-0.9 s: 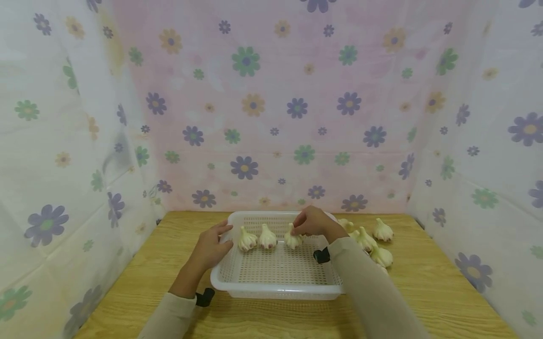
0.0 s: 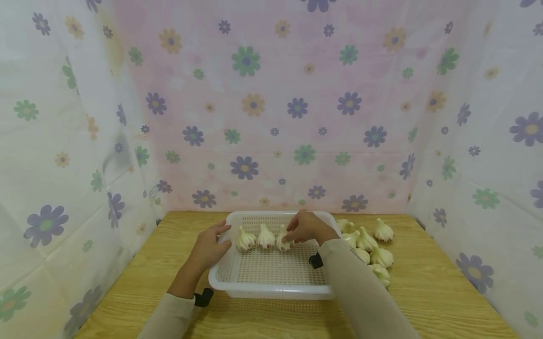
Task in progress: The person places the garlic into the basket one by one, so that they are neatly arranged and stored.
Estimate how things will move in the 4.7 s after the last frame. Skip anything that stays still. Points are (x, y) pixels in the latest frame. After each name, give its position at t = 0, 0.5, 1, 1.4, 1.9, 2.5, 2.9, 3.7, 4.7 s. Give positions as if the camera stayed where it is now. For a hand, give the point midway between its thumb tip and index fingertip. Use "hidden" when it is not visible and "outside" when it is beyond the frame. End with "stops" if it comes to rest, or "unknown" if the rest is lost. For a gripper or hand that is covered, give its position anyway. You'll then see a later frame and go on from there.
right hand: (289, 238) (291, 241) (290, 238) (293, 230) (308, 217) (346, 209) (373, 210) (385, 227) (386, 229)

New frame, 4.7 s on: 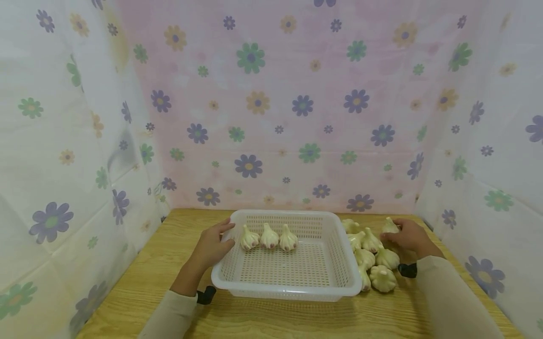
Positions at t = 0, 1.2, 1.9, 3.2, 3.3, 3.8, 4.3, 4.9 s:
white garlic bulb: (390, 229) (377, 212) (357, 206) (313, 218) (310, 221) (304, 230) (306, 234) (306, 239)
right hand: (392, 230) (380, 211) (359, 207) (315, 224) (313, 227) (313, 235) (315, 237) (315, 242)

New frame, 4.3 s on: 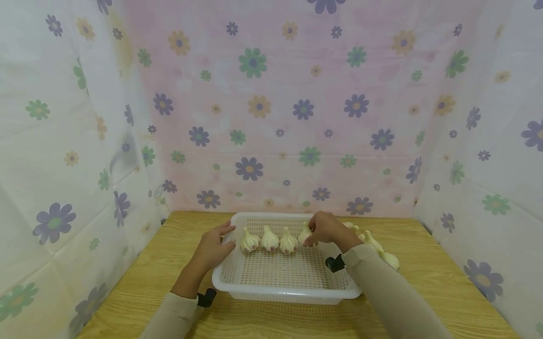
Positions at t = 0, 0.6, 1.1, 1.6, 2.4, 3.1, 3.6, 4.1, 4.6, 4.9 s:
right hand: (316, 240) (315, 245) (315, 241) (314, 242) (321, 227) (353, 227) (382, 231) (397, 242) (400, 255) (399, 258)

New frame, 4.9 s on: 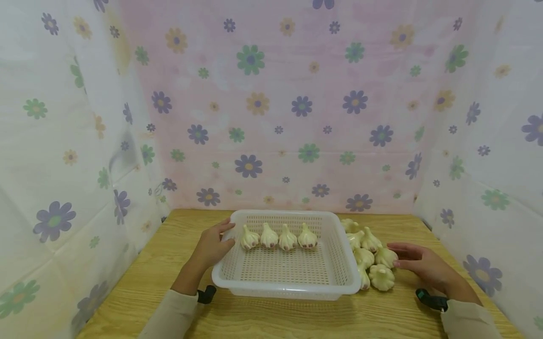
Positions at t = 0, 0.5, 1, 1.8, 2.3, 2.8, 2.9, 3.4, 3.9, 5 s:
white garlic bulb: (386, 257) (386, 256) (386, 258) (388, 254) (388, 248) (388, 242) (388, 238) (374, 222) (354, 214) (313, 213)
right hand: (399, 254) (395, 254) (392, 255) (395, 252) (396, 246) (397, 239) (397, 238) (382, 225) (362, 217) (318, 215)

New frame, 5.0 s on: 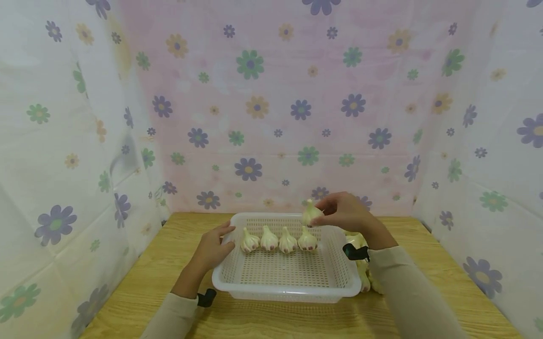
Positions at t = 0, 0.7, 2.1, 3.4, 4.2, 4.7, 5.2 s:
white garlic bulb: (312, 215) (287, 231) (256, 257) (249, 257) stops
right hand: (318, 217) (293, 233) (264, 258) (257, 258) (257, 257) (258, 248) (277, 236)

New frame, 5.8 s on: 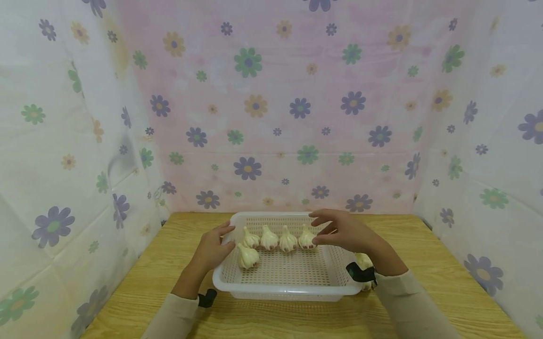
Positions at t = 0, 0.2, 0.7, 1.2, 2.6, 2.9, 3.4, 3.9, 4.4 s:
right hand: (315, 229) (328, 229) (356, 230) (383, 234) (391, 271) (391, 271) (391, 270) (394, 263) (393, 260)

